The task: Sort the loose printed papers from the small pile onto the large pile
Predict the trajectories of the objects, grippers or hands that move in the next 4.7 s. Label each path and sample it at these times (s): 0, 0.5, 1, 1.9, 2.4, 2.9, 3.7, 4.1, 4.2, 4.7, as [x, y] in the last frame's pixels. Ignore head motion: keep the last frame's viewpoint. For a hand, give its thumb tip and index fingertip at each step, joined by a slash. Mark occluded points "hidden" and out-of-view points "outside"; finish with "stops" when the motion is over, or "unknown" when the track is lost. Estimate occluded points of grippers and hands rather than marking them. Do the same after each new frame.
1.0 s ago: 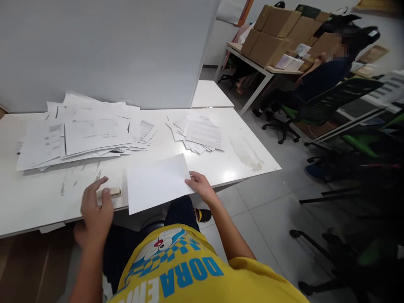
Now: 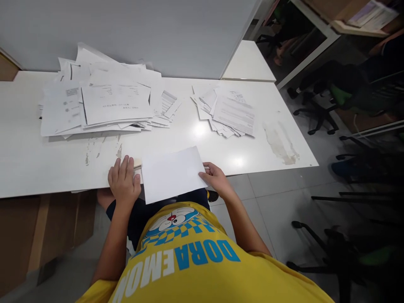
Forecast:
cream stapler: [129, 166] [129, 168] [127, 170] [127, 167] [127, 166] [121, 169] [121, 169] [121, 169] [121, 169] [125, 173]
large white paper sheets: [173, 174] [174, 171] [114, 83] [107, 87] stops
small printed sheets with greyish back: [234, 113] [234, 113] [234, 113] [247, 121] [248, 119] [198, 140] [195, 148] [187, 145] [186, 146] [173, 173]
left hand: [138, 175]/[132, 159] [139, 174]/[134, 160] [137, 174]/[130, 160] [135, 171]/[128, 156] [135, 171]/[126, 157] [177, 146]/[164, 127] [166, 152]/[162, 146] [160, 151]/[158, 150] [158, 153]/[157, 149] [134, 182]/[133, 166]
right hand: [199, 174]/[198, 167] [200, 164]/[199, 158] [141, 93]/[146, 90] [225, 124]/[228, 116] [236, 125]/[232, 118] [215, 146]/[213, 141] [219, 149]/[219, 142] [211, 147]/[208, 141] [212, 147]/[209, 142] [197, 166]/[193, 160]

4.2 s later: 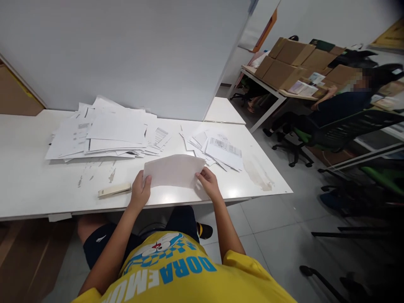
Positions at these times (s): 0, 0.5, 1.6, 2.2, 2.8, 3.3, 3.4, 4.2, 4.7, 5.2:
cream stapler: [115, 190] [118, 195] [114, 193] [120, 187] [122, 186] [122, 186] [122, 186] [122, 186] [120, 190] [120, 190]
small printed sheets with greyish back: [174, 171] [161, 195] [119, 127] [108, 124] stops
small sheets printed with text lines: [224, 152] [224, 152] [224, 152] [226, 151] [216, 138] [182, 165] [181, 158] [165, 179] [164, 187] [159, 192]
left hand: [150, 176]/[149, 173] [124, 204]/[126, 188] [125, 201]/[123, 188] [124, 198]/[122, 184] [143, 197]/[142, 183] [167, 162]/[161, 155] [166, 163]/[159, 154] [125, 170]/[116, 157] [128, 201]/[129, 185] [129, 200]/[128, 185]
right hand: [196, 173]/[195, 169] [184, 190]/[182, 186] [150, 133]/[151, 130] [201, 148]/[205, 142] [229, 147]/[222, 148] [210, 165]/[205, 166] [208, 164]/[205, 163] [187, 177]/[189, 175] [187, 184]/[188, 181] [184, 187]/[184, 185]

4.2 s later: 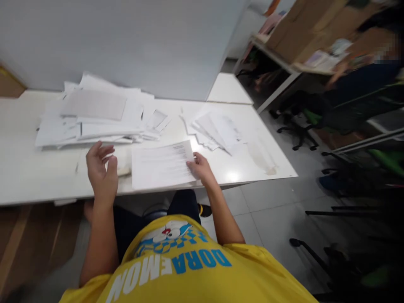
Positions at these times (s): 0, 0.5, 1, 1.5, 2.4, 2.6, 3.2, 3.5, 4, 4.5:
small sheets printed with text lines: [163, 164] [162, 173] [158, 178] [154, 177] [99, 104] stops
small printed sheets with white back: [227, 130] [227, 130] [227, 130] [227, 130] [227, 130] [227, 130] [234, 135] [235, 135] [235, 118] [171, 157]
left hand: [119, 156]/[107, 142] [126, 186]/[126, 171] [127, 186]/[125, 171] [117, 187]/[127, 171] [114, 184]/[122, 167] [115, 183]/[122, 165] [117, 182]/[119, 163] [117, 182]/[119, 163] [119, 183]/[121, 166] [152, 162]/[146, 159]
right hand: [187, 162]/[189, 159] [186, 169]/[188, 165] [184, 172]/[183, 169] [180, 172]/[180, 170] [147, 104]/[152, 97] [187, 115]/[191, 107] [223, 141]/[222, 139] [222, 138]/[231, 135] [242, 132]/[241, 123] [187, 161]/[188, 159]

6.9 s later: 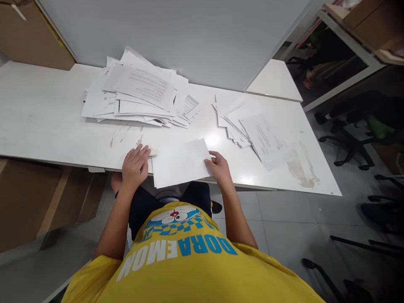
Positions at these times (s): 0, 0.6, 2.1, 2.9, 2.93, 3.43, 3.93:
small printed sheets with white back: [181, 163] [193, 133] [142, 81] stops
sheets printed with city skyline picture: [266, 141] [266, 141] [275, 131] [241, 143] [238, 142] [205, 143] [208, 142]
left hand: [145, 162]/[152, 149] [147, 164]/[149, 151] [143, 156]/[146, 145] [227, 181]/[228, 157] [223, 173]/[222, 155] [184, 144]/[180, 143] [185, 146]/[179, 142]
right hand: [206, 160]/[206, 154] [219, 137]/[220, 132] [279, 144]/[269, 148] [239, 146]/[228, 146] [239, 146]/[228, 146] [264, 145]/[237, 135] [231, 151]/[232, 141]

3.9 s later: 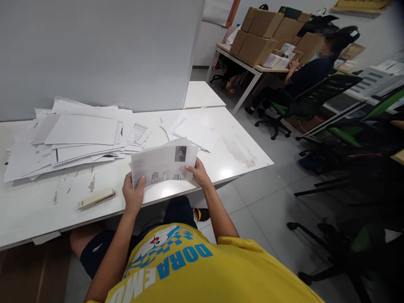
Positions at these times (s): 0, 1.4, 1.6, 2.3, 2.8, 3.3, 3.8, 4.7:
cream stapler: [97, 199] [97, 199] [97, 199] [97, 200] [98, 196] [94, 196] [87, 193] [107, 193]
sheets printed with city skyline picture: [164, 163] [154, 173] [148, 183] [144, 192] [144, 192] [138, 195] [122, 167] [98, 127]
right hand: [184, 165]/[184, 156] [180, 170]/[183, 164] [170, 179]/[171, 175] [163, 189]/[163, 184] [163, 185]/[164, 181] [161, 184]/[161, 177] unknown

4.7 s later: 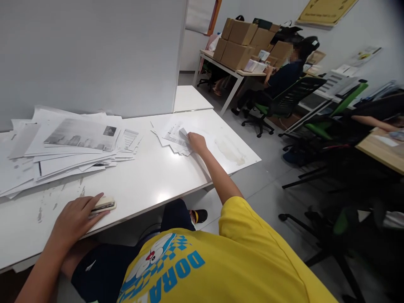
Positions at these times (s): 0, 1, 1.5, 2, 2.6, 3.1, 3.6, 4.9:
cream stapler: [100, 205] [96, 208] [96, 208] [94, 217] [100, 217] [97, 217] [98, 216] [100, 214]
small white sheets with faint print: [188, 137] [155, 167] [151, 169] [141, 206] [145, 207] [143, 183] [66, 142] [67, 138]
left hand: [105, 211]/[103, 196] [146, 169]/[139, 158] [128, 176]/[121, 170] [94, 217]/[98, 203] [98, 230]/[107, 207] [99, 226]/[104, 207] [101, 222]/[104, 209] [103, 220]/[104, 207]
right hand: [188, 136]/[188, 139] [186, 155]/[184, 158] [179, 169]/[180, 170] [172, 196]/[173, 195] [173, 200]/[174, 198] [174, 178]/[174, 176] [99, 137]/[107, 138] [182, 139]/[181, 136]

